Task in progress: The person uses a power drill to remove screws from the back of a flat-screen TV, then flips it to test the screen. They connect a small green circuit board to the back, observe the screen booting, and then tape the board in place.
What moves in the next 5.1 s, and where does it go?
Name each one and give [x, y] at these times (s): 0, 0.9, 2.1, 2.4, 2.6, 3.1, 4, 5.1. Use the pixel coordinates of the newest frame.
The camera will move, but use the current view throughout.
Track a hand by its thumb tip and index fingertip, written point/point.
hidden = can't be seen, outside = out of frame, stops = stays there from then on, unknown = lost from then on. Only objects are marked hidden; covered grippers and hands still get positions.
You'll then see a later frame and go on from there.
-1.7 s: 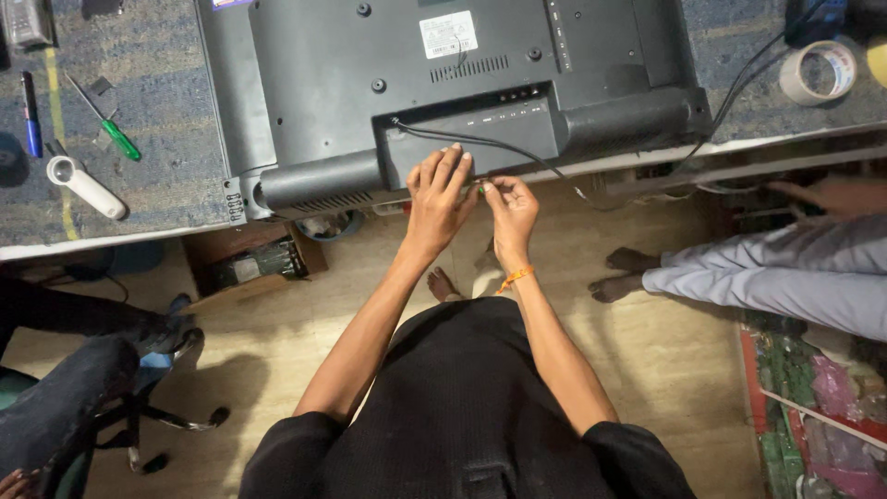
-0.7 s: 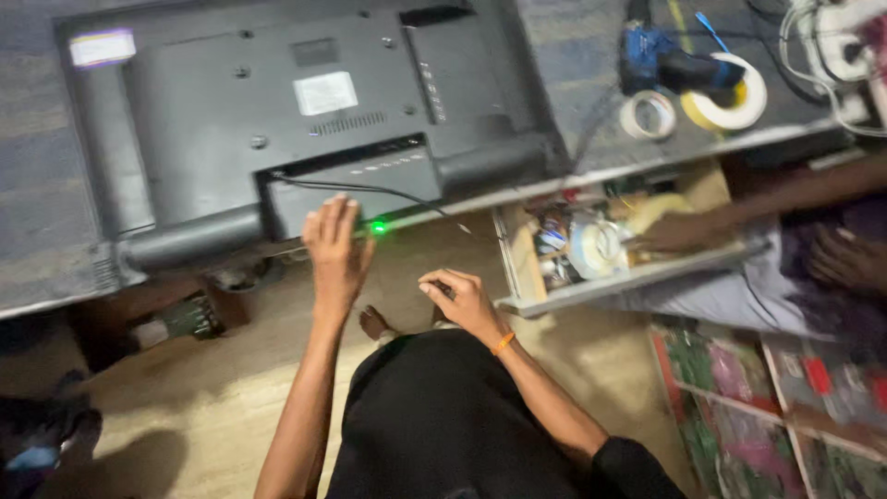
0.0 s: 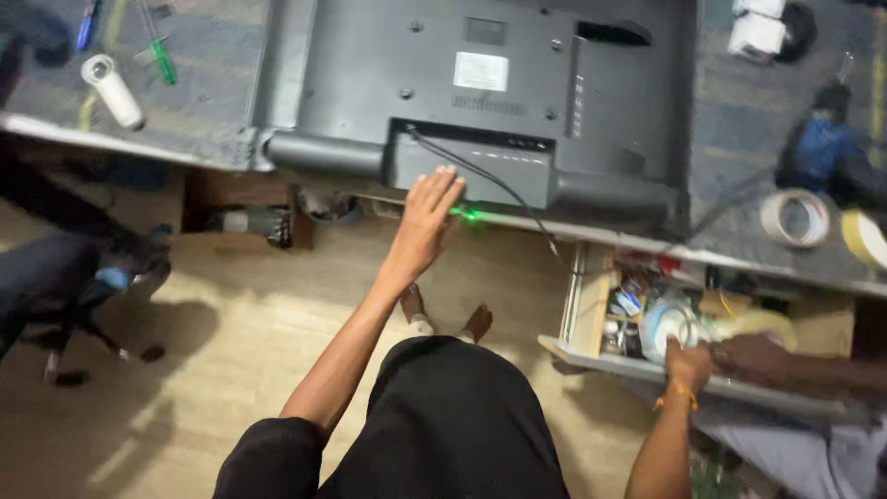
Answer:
roll of translucent cream tape: [671, 330] [574, 319] [410, 268] [397, 278] [402, 290] [400, 296] [419, 323] [398, 337]
left hand: [456, 218]/[459, 178] [511, 321]/[512, 274] [427, 268]/[425, 273] [432, 284]/[434, 278] [421, 298]/[441, 293] [439, 299]/[443, 305] [429, 349]/[430, 317] [410, 349]/[403, 327]
right hand: [667, 323]/[695, 337] [599, 332]/[606, 318] [484, 247]/[471, 276] [456, 256]/[466, 278] [478, 258]/[478, 297] [473, 266]/[466, 287] [485, 282]/[477, 301] [475, 308]/[454, 318]

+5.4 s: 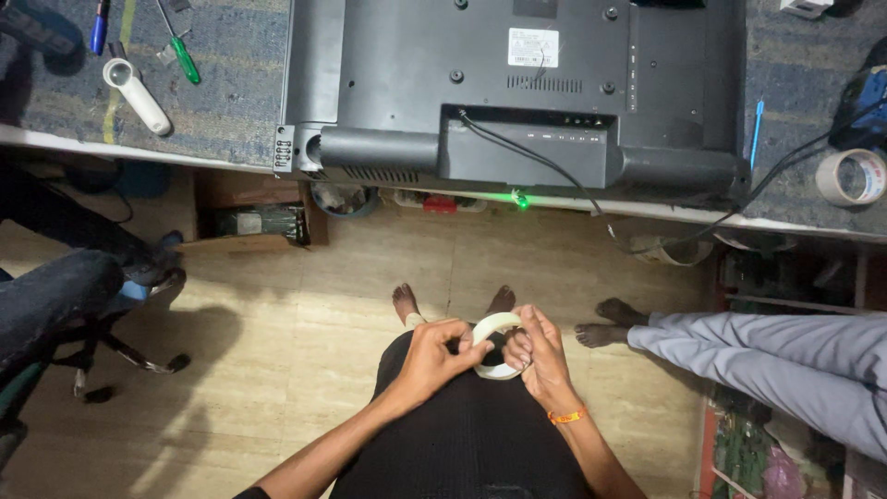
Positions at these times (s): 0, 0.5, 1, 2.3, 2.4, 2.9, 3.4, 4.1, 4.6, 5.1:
roll of translucent cream tape: [499, 345] [497, 345] [495, 342] [499, 325] [494, 323] [485, 337] [497, 356] [515, 348] [500, 339] [491, 341]
blue craft knife: [757, 134] [757, 134] [757, 134] [757, 134] [757, 134] [757, 134] [757, 134] [864, 71] [653, 324] [579, 353]
left hand: [490, 344]/[469, 339] [489, 342]/[478, 327] [481, 339]/[462, 334] [472, 316]/[465, 305] [469, 313]/[463, 301] [467, 277]/[458, 272] [495, 301]/[485, 285] [507, 278]/[494, 272] [494, 267]/[482, 270] [490, 273]/[480, 268]
right hand: [530, 306]/[516, 316] [528, 308]/[512, 315] [524, 305]/[505, 311] [520, 284]/[508, 305] [516, 285]/[497, 301] [483, 339]/[479, 315] [692, 227]/[693, 225] [827, 106]/[835, 79] [645, 322]/[643, 309] [573, 358]/[561, 343]

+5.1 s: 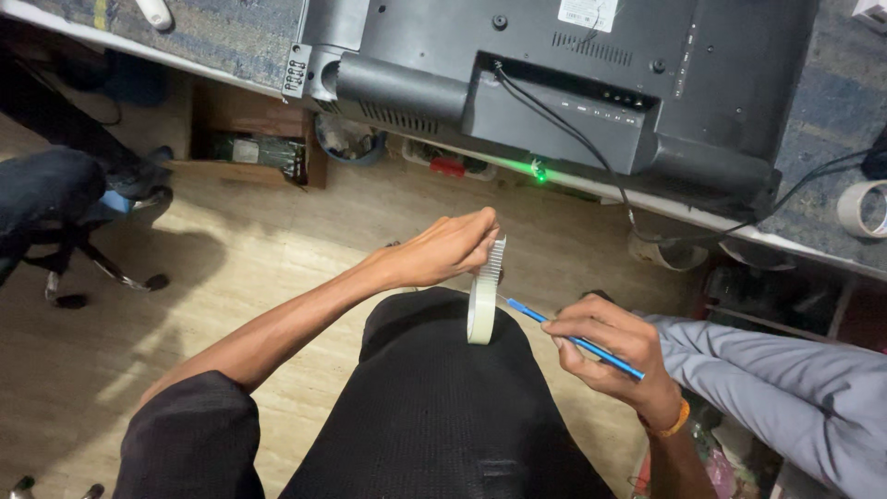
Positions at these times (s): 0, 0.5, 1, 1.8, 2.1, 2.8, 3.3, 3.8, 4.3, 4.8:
blue craft knife: [571, 337] [551, 351] [591, 347] [558, 359] [557, 357] [538, 361] [549, 363] stops
right hand: [561, 340]/[552, 324] [541, 367]/[533, 343] [566, 350]/[568, 331] [545, 367]/[541, 345] [542, 366]/[539, 342] [523, 368]/[520, 344] [537, 369]/[533, 347] stops

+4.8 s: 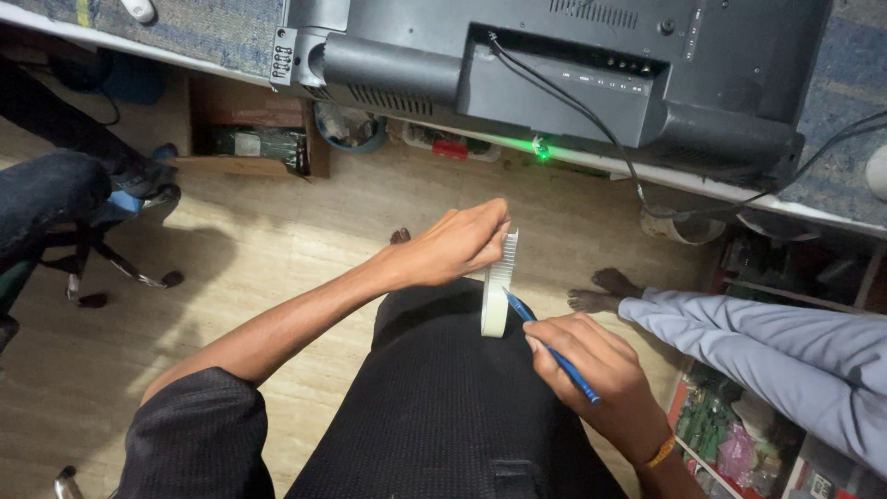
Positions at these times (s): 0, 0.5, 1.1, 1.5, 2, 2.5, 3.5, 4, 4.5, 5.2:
roll of translucent cream tape: [495, 306] [494, 311] [498, 300] [760, 186] [878, 63] outside stops
blue craft knife: [550, 345] [537, 349] [555, 282] [827, 202] outside [848, 32] [848, 32] [848, 32] hidden hidden
short strip of ribbed tape: hidden hidden [496, 236] [491, 204] [525, 223] [547, 202] [561, 207] [588, 191] [573, 168] [544, 140]
left hand: [505, 237]/[495, 226] [509, 241]/[498, 232] [484, 213]/[482, 215] [469, 190]/[470, 199] [506, 218]/[505, 223] [524, 198]/[524, 198] [524, 163]/[528, 154] [528, 148]/[533, 141] [544, 145]/[535, 138] [542, 146]/[535, 141]
right hand: [538, 349]/[533, 329] [526, 355]/[521, 336] [511, 314]/[532, 293] [755, 218]/[784, 204] [822, 76]/outside [848, 115]/[857, 111] [561, 219]/[565, 216] [590, 203]/[593, 200] [581, 177]/[588, 175] [553, 146]/[566, 133]

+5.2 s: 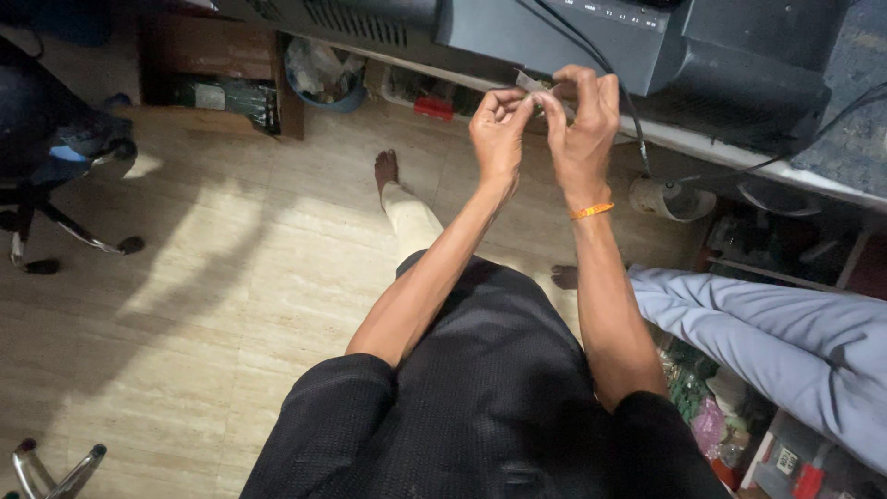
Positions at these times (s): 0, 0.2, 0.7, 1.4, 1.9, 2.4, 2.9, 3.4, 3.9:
short strip of ribbed tape: [534, 86] [533, 84] [542, 95] [526, 90] [526, 94] [526, 95] [528, 99] [522, 100] [520, 99]
left hand: [531, 99]/[524, 93] [530, 98]/[523, 94] [526, 95]/[519, 94] [525, 100]/[515, 98] [515, 104]/[508, 102] [520, 109]/[505, 97] [523, 107]/[516, 102] [517, 117]/[506, 100] [520, 88]/[515, 47]
right hand: [543, 94]/[558, 77] [539, 91]/[556, 79] [524, 86]/[563, 64] [549, 95]/[573, 97] [551, 95]/[573, 103] [551, 96]/[561, 105] [545, 100]/[556, 103] [536, 93]/[548, 107] [536, 95]/[546, 109]

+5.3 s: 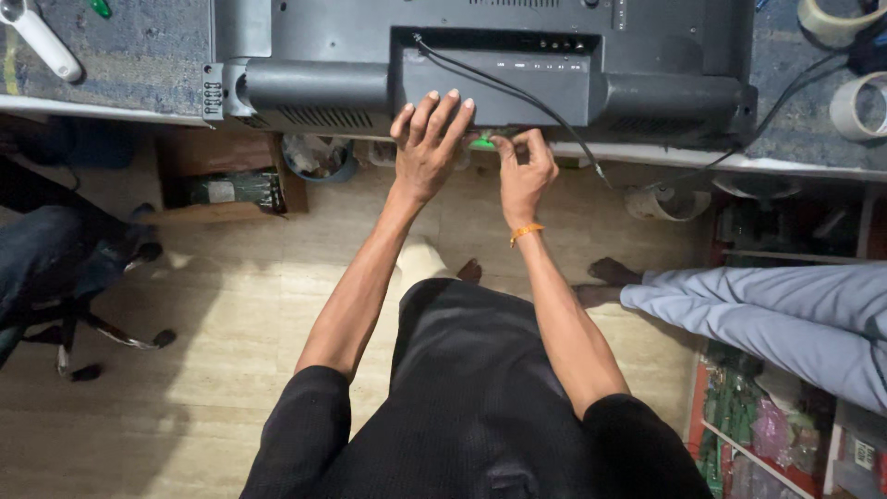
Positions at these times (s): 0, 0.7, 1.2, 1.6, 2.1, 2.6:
left hand: [469, 132]/[469, 103] [466, 134]/[472, 102] [466, 127]/[471, 103] [463, 130]/[471, 103] [390, 196]/[382, 179] [377, 288]/[375, 291]
right hand: [493, 134]/[513, 146] [511, 134]/[527, 142] [512, 138]/[525, 144] [514, 130]/[527, 146] [572, 196]/[575, 202] [627, 195]/[633, 190]

